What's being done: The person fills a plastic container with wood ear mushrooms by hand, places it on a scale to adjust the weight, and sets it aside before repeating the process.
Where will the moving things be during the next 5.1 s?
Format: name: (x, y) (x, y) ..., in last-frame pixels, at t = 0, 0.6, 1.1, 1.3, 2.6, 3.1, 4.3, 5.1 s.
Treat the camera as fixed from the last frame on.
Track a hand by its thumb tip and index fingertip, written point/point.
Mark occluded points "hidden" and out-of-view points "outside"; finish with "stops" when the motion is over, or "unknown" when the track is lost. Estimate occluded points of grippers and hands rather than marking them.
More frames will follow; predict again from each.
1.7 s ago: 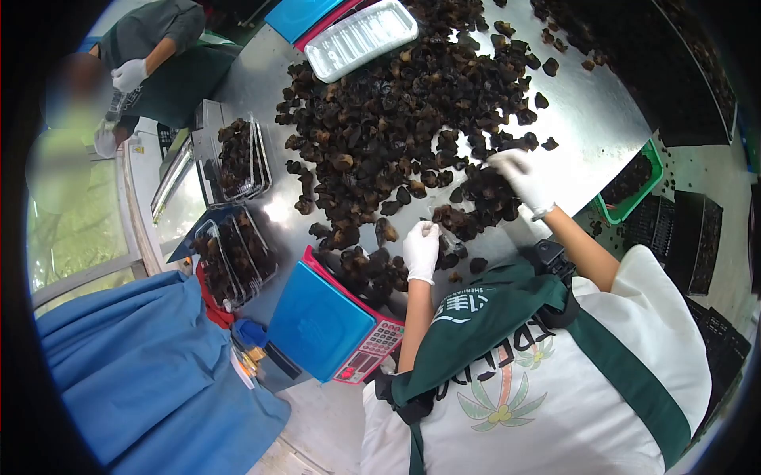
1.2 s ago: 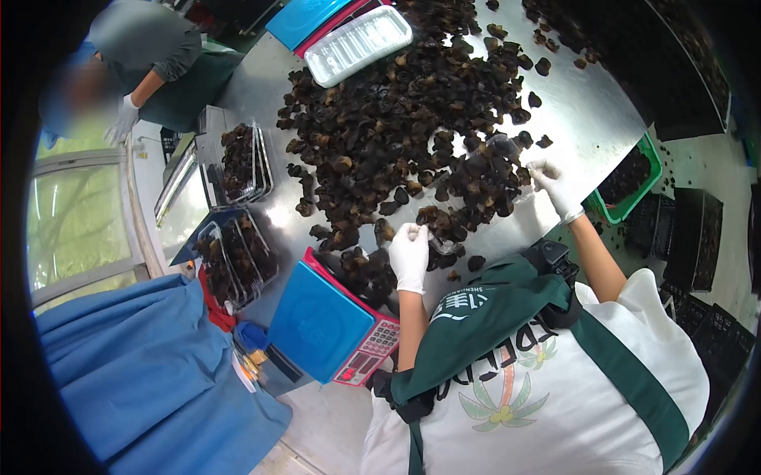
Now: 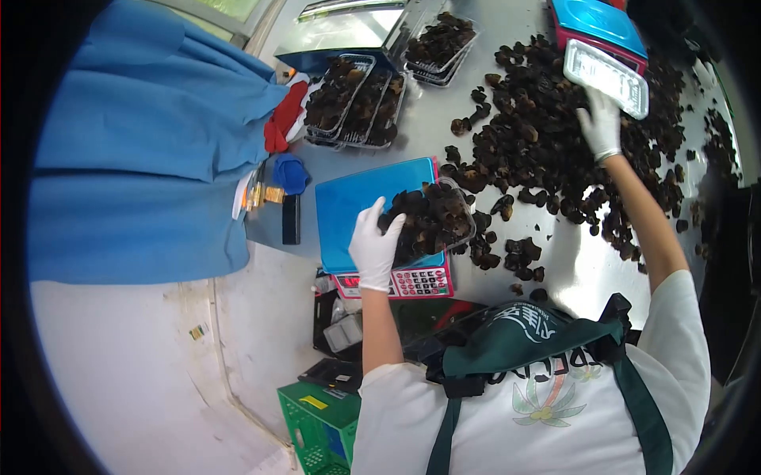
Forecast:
clear plastic tray: hidden hidden (608, 63) (627, 126) (632, 262) (578, 280) stops
left hand: (397, 218)/(379, 204) (465, 229)/(463, 215) (426, 223)/(423, 215) (374, 228)/(367, 225) (546, 269)/(559, 245) (519, 266)/(521, 249) (459, 247)/(451, 233) (496, 277)/(469, 238)
right hand: (583, 111)/(585, 93) (617, 97)/(617, 95) (635, 83)/(635, 79) (655, 134)/(653, 131) (635, 298)/(635, 293) (560, 258)/(562, 243) (590, 289)/(590, 278) (578, 260)/(593, 239)

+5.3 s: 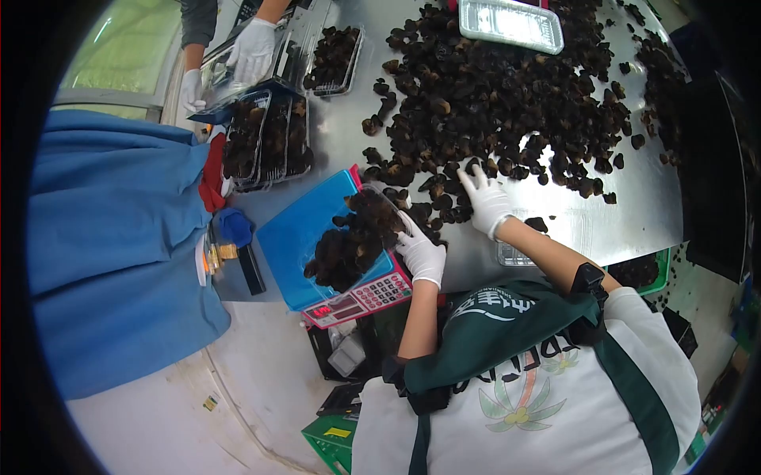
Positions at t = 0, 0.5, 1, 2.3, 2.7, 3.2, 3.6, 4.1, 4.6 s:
clear plastic tray: (354, 241) (354, 241) (354, 241) (354, 241) (354, 241) (354, 241) (354, 241) (352, 242) (349, 162)
handful of wood ear mushrooms: (449, 199) (493, 188) (517, 202) (508, 189) hidden hidden hidden hidden hidden
left hand: (440, 245)/(398, 215) (494, 209)/(487, 172) (508, 221)/(516, 183) (489, 203)/(480, 169) (469, 230)/(455, 198) (470, 233)/(454, 206) (448, 278)/(441, 253) (311, 291)/(306, 283) (307, 211)/(304, 202)
right hand: (479, 212)/(464, 170) (504, 202)/(497, 173) (526, 215)/(527, 183) (536, 205)/(526, 190) (570, 147)/(577, 125) (541, 197)/(534, 172) (536, 187)/(529, 179) (410, 215)/(403, 199) (393, 126)/(385, 119)

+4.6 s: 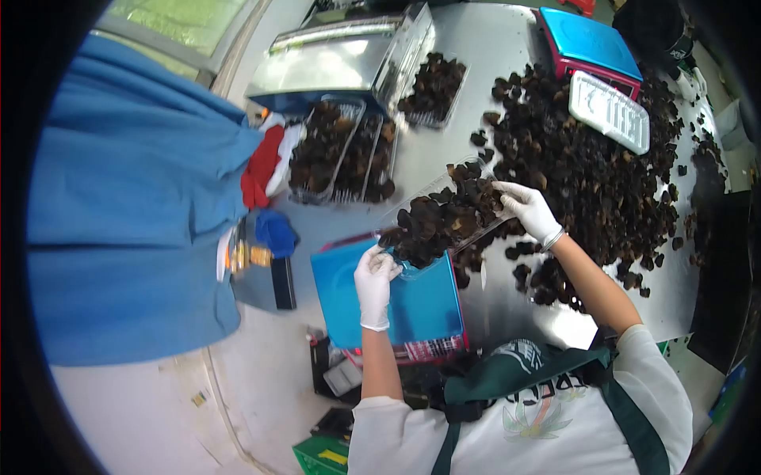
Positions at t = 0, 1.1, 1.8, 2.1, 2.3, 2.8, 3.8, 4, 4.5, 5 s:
clear plastic tray: (446, 216) (438, 83) (438, 83) (438, 83) (438, 83) hidden hidden hidden hidden hidden
clear plastic tray: (561, 285) (561, 285) (575, 275) (563, 260) (507, 262) (436, 275) stops
left hand: (389, 256)/(385, 244) (468, 168)/(463, 163) (540, 280)/(538, 277) (517, 269)/(514, 267) (448, 283)/(445, 282) (423, 318)/(414, 310) (527, 313)/(527, 301) (531, 323)/(532, 312) (529, 314)/(531, 305) (546, 320)/(553, 305)
right hand: (503, 196)/(494, 184) (623, 185)/(620, 177) (614, 291)/(617, 280) (610, 275)/(612, 260) (570, 272)/(570, 252) (606, 126)/(609, 118) (572, 326)/(571, 318) (563, 247)/(563, 236) (566, 246)/(565, 235) (553, 330)/(549, 321)

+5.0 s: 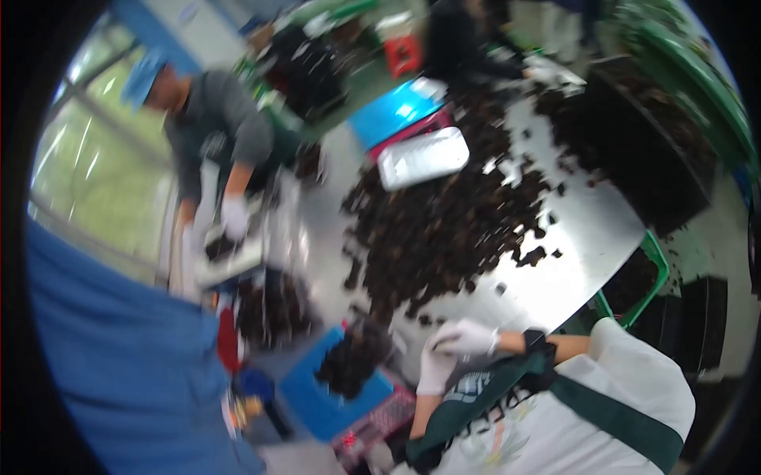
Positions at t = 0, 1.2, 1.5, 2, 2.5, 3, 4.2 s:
left hand: (455, 343)/(456, 329) (453, 355)/(446, 341) (463, 353)/(455, 341) (444, 302)/(420, 283) (423, 257)/(403, 229) (431, 272)/(411, 245) (452, 304)/(441, 296)
right hand: (441, 347)/(433, 343) (474, 324)/(467, 321) (472, 329)/(464, 325) (474, 284)/(470, 249) (442, 252)/(420, 220) (453, 247)/(441, 233) (373, 315)/(374, 315)

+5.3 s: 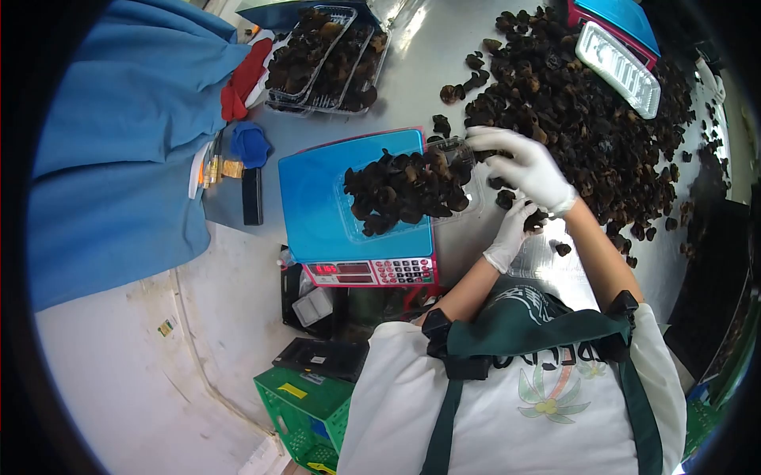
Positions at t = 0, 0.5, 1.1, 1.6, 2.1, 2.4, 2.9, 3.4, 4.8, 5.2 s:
clear plastic tray: (409, 190) (409, 190) (409, 190) (409, 190) (409, 190) (409, 190) (409, 190) (409, 190) (446, 24) (443, 20)
clear plastic tray: (554, 247) (554, 247) (554, 247) (554, 247) (554, 247) (567, 257) (560, 244) (546, 257) stops
handful of wood ear mushrooms: hidden (566, 182) (569, 156) (571, 253) (550, 262) hidden hidden hidden hidden hidden
left hand: (535, 208)/(539, 202) (557, 196)/(545, 150) (563, 170)/(563, 131) (555, 262)/(573, 228) (498, 258)/(499, 243) (514, 250)/(516, 243) (505, 240)/(507, 232) (495, 258)/(494, 247) (408, 59)/(398, 52) (434, 64)/(418, 62)
right hand: (498, 164)/(480, 142) (582, 170)/(604, 149) (570, 176)/(578, 143) (579, 270)/(585, 237) (597, 271)/(601, 258) (598, 264)/(600, 250) (595, 259)/(596, 246) (589, 266)/(589, 253) (491, 6)/outside (490, 21)/(496, 8)

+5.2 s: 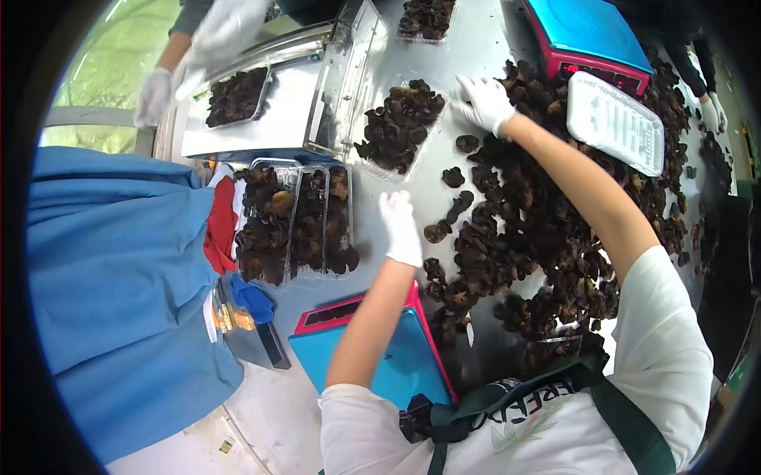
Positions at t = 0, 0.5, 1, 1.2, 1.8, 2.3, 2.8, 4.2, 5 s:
clear plastic tray: (561, 354) (561, 354) (561, 354) (565, 352) (557, 348) (428, 384) (405, 397) stops
clear plastic tray: hidden hidden hidden hidden hidden hidden (620, 124) (526, 370) (527, 379)
left hand: (406, 195)/(388, 188) (548, 273)/(547, 244) (521, 350)/(520, 336) (518, 359)/(518, 350) (491, 367)/(491, 359) (375, 398)/(371, 389) (501, 419)/(501, 407) (541, 388)/(539, 375) (404, 393)/(397, 399)
right hand: (455, 109)/(458, 84) (579, 262)/(582, 248) (627, 312)/(642, 290) (608, 340)/(614, 327) (607, 326)/(606, 310) (491, 351)/(482, 332) (631, 162)/(633, 146) (558, 387)/(556, 383) (558, 383)/(558, 382)

